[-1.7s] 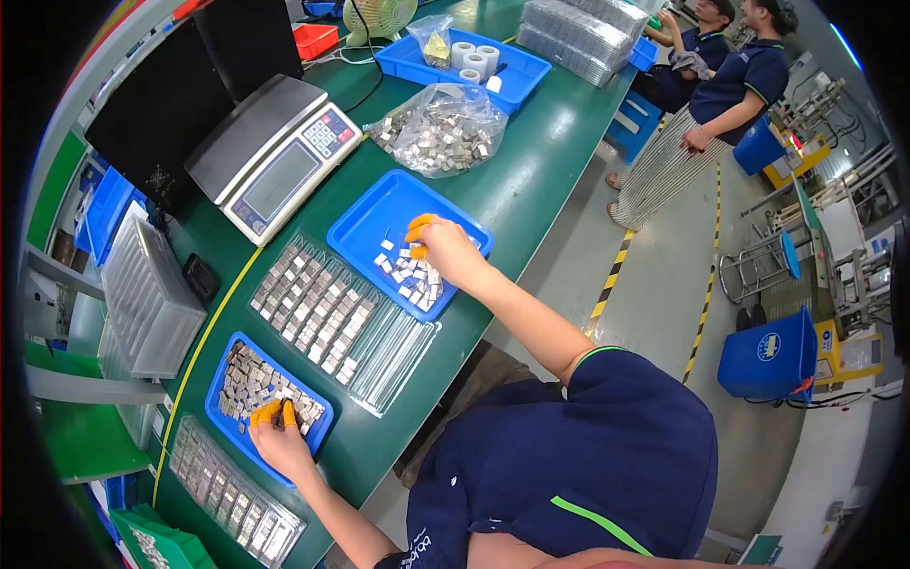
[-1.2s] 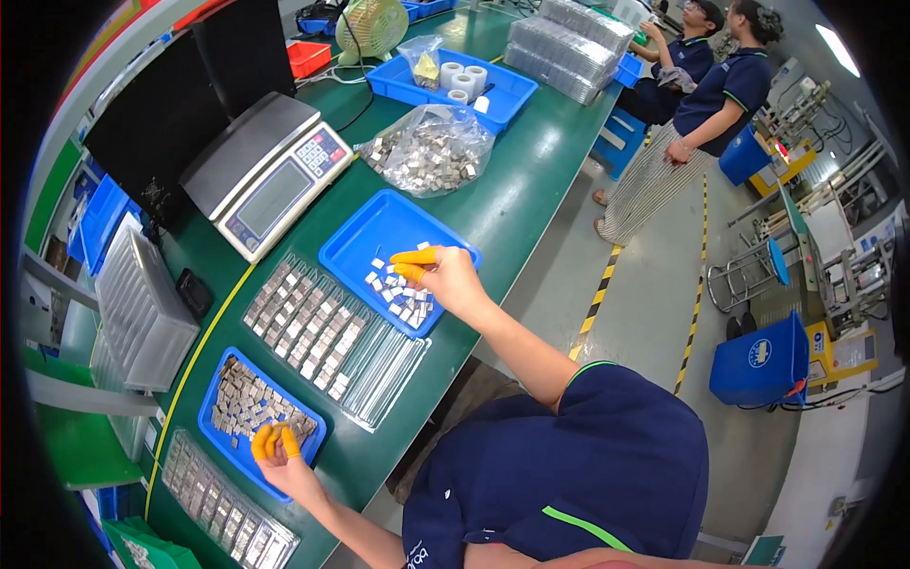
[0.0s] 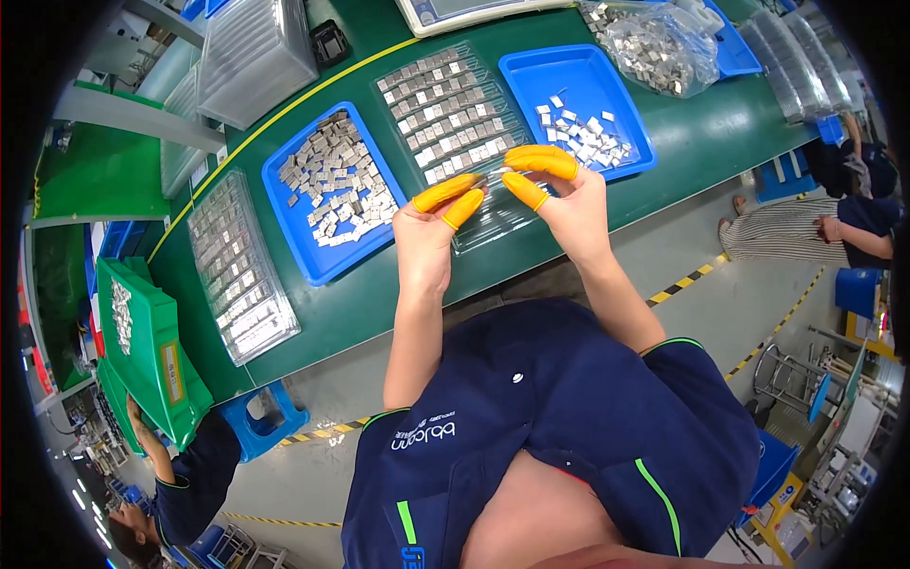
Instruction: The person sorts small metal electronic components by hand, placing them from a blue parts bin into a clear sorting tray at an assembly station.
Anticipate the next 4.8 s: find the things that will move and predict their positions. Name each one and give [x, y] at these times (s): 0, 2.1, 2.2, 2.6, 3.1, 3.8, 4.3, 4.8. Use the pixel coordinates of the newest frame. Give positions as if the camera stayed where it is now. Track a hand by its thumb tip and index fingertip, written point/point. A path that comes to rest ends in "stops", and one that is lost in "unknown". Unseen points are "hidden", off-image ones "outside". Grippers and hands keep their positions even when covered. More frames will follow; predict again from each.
clear plastic bag of metal parts: [654, 47] [654, 47] [654, 47] [654, 47] [642, 40] [718, 6] [752, 54] [731, 32]
small metal connector shell: [481, 182] [461, 190] [466, 187] stops
left hand: [471, 196]/[467, 176] [448, 226]/[444, 212] [446, 227]/[442, 213] [446, 232]/[441, 218] [439, 233]/[434, 218] [428, 233]/[421, 219] [426, 233]/[422, 219] [443, 232]/[438, 219]
right hand: [511, 183]/[512, 160] [481, 198]/[473, 187] [479, 197]/[472, 186] [625, 61]/[713, 48] [652, 20]/[653, 31] [780, 1]/outside [754, 27]/[751, 35] [698, 76]/[724, 96]

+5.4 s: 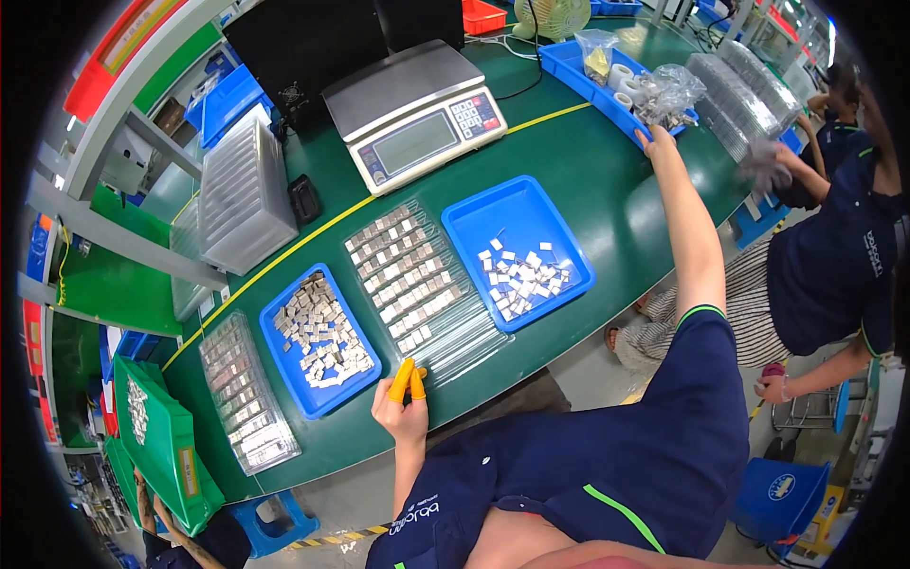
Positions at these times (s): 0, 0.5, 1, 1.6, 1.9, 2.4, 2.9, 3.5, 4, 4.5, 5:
large blue tray with tape rolls: [614, 88] [611, 73] [590, 83] [607, 137] stops
small metal connector shell: hidden hidden hidden hidden hidden hidden hidden [336, 332] [378, 330] [438, 337] [438, 345]
small white wired insert: hidden hidden hidden hidden hidden hidden hidden [529, 260] [533, 249] [444, 334] [445, 341]
left hand: [414, 373]/[406, 365] [410, 376]/[402, 366] [412, 369]/[404, 360] [413, 371]/[403, 362] [428, 370]/[423, 362] [457, 392]/[449, 377] [430, 399]/[424, 386] [340, 334]/[326, 328] [374, 342]/[369, 326] [433, 352]/[430, 336] [431, 360]/[426, 344]
right hand: [649, 122]/[649, 126] [639, 117]/[650, 128] [588, 119]/[592, 126] [553, 129]/[545, 130] [563, 206]/[570, 193] [583, 255]/[590, 247] [574, 254]/[584, 232] [532, 271]/[534, 259] [541, 249]/[536, 239] [456, 341]/[447, 323] [455, 346]/[447, 330]

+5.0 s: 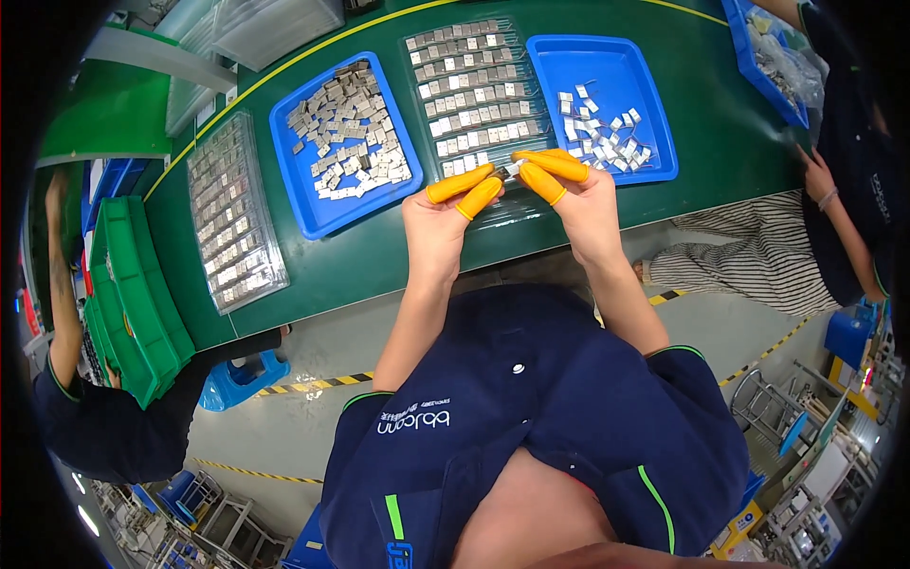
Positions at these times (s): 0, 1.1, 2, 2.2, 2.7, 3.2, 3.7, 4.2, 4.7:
small metal connector shell: hidden hidden hidden hidden [356, 169] [341, 163] [356, 146] [425, 139] [498, 133]
small white wired insert: hidden hidden hidden hidden hidden [608, 143] [632, 129] [622, 130] [619, 122]
left hand: [490, 187]/[485, 167] [444, 202]/[432, 181] [375, 167]/[365, 155] [380, 165]/[371, 159] [367, 171]/[355, 168] [348, 171]/[338, 159] [359, 162]/[346, 144] [418, 153]/[416, 133] [502, 145]/[497, 121]
right hand: [526, 178]/[521, 156] [502, 182]/[501, 169] [588, 141]/[606, 105] [580, 125]/[597, 89] [612, 140]/[620, 116] [605, 155]/[616, 132] [636, 138]/[638, 122] [628, 140]/[631, 125] [615, 130]/[627, 116]

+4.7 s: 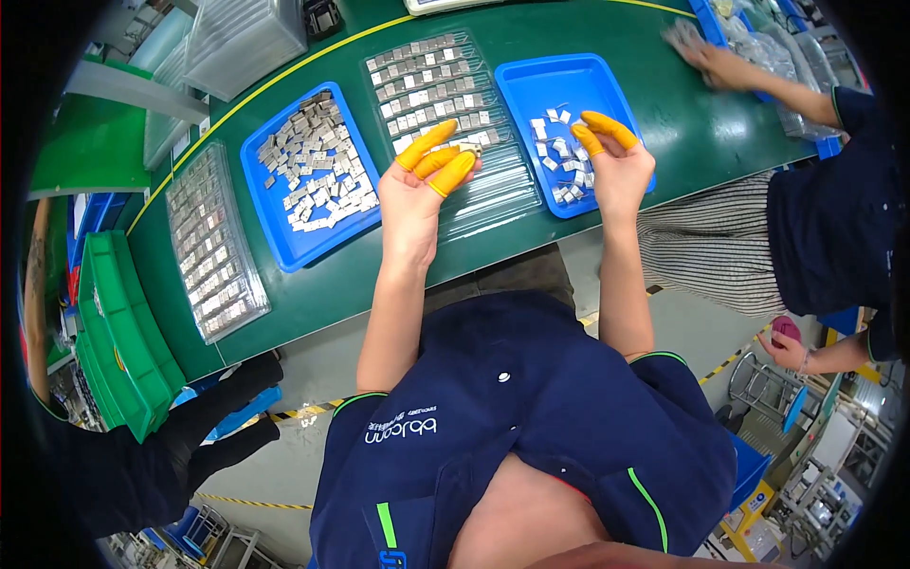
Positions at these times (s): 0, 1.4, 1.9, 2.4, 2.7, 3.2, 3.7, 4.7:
small metal connector shell: [458, 147] [471, 207] [475, 166] hidden hidden hidden hidden hidden
small white wired insert: [579, 124] [478, 207] hidden hidden hidden hidden hidden hidden
small metal connector shell: hidden hidden hidden hidden [349, 194] [365, 179] [397, 176] [456, 218]
small white wired insert: hidden hidden hidden hidden hidden [544, 123] [495, 145] [465, 217]
left hand: [462, 158]/[456, 135] [467, 220]/[468, 201] [371, 220]/[358, 205] [348, 204]/[332, 192] [351, 204]/[338, 196] [356, 189]/[355, 177] [382, 186]/[384, 170] [440, 221]/[440, 202]
right hand: [575, 132]/[587, 117] [483, 221]/[480, 202] [491, 172]/[486, 160] [526, 156]/[520, 140] [570, 135]/[569, 115] [552, 122]/[552, 107] [508, 156]/[502, 134] [470, 224]/[466, 203]

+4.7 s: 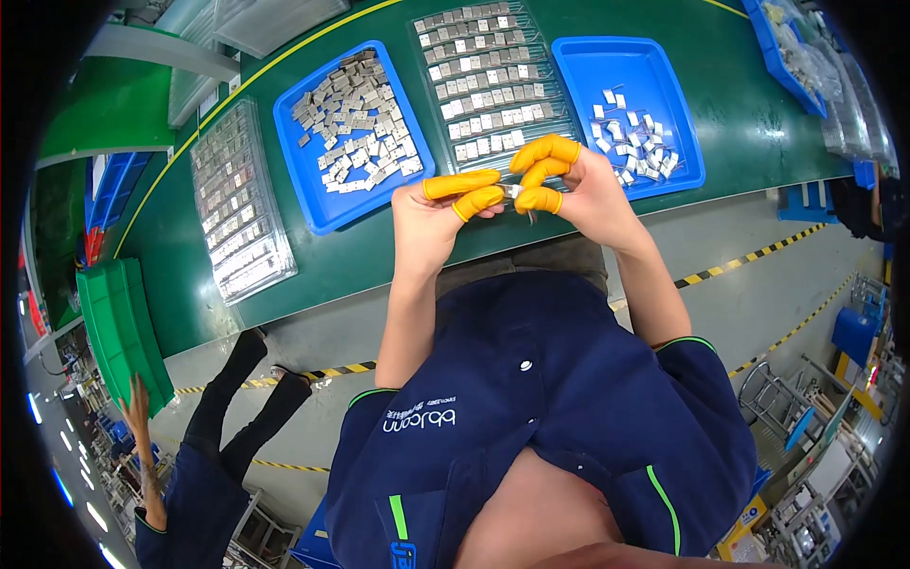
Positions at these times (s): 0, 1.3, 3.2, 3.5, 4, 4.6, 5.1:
small metal connector shell: [505, 191] [543, 133] hidden hidden hidden hidden hidden
small metal connector shell: hidden hidden [408, 145] [484, 146] [516, 172] [534, 193] [537, 139]
small white wired insert: hidden hidden [589, 104] [545, 126] [529, 169] [541, 193] hidden
left hand: [489, 192]/[489, 172] [398, 178]/[383, 167] [401, 155]/[397, 146] [477, 161]/[471, 137] [507, 190]/[500, 165] [523, 203]/[523, 180] [513, 223]/[521, 205]
right hand: [521, 199]/[518, 176] [566, 136]/[564, 122] [606, 107]/[603, 94] [562, 137]/[563, 119] [546, 179]/[543, 162] [547, 201]/[543, 188] [556, 146]/[552, 135]

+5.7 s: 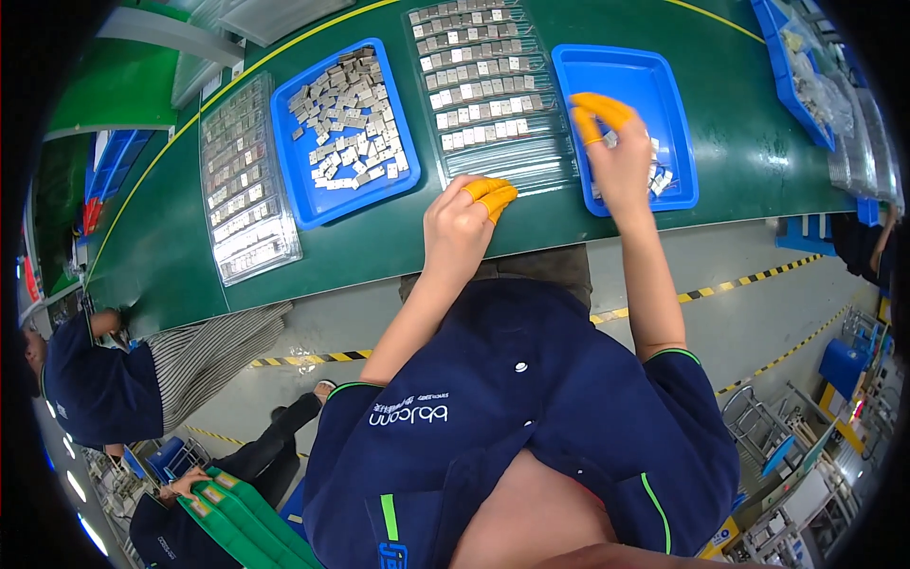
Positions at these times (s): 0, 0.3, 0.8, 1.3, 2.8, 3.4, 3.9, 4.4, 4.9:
small metal connector shell: hidden hidden hidden [386, 168] [450, 157] [510, 211] [536, 121] hidden hidden
small white wired insert: hidden hidden [618, 95] [636, 82] [468, 152] [518, 212] hidden hidden hidden
left hand: [496, 205]/[509, 193] [493, 197]/[503, 185] [374, 171]/[364, 157] [388, 174]/[380, 159] [443, 174]/[429, 152] [496, 214]/[494, 193] [395, 182]/[381, 163] [336, 192]/[322, 177] [365, 163]/[345, 151]
right hand: [576, 122]/[580, 104] [616, 112]/[624, 89] [622, 103]/[625, 86] [632, 93]/[637, 74] [487, 157]/[484, 135] [514, 214]/[506, 194] [548, 124]/[553, 113] [610, 95]/[608, 77] [605, 95]/[610, 84]

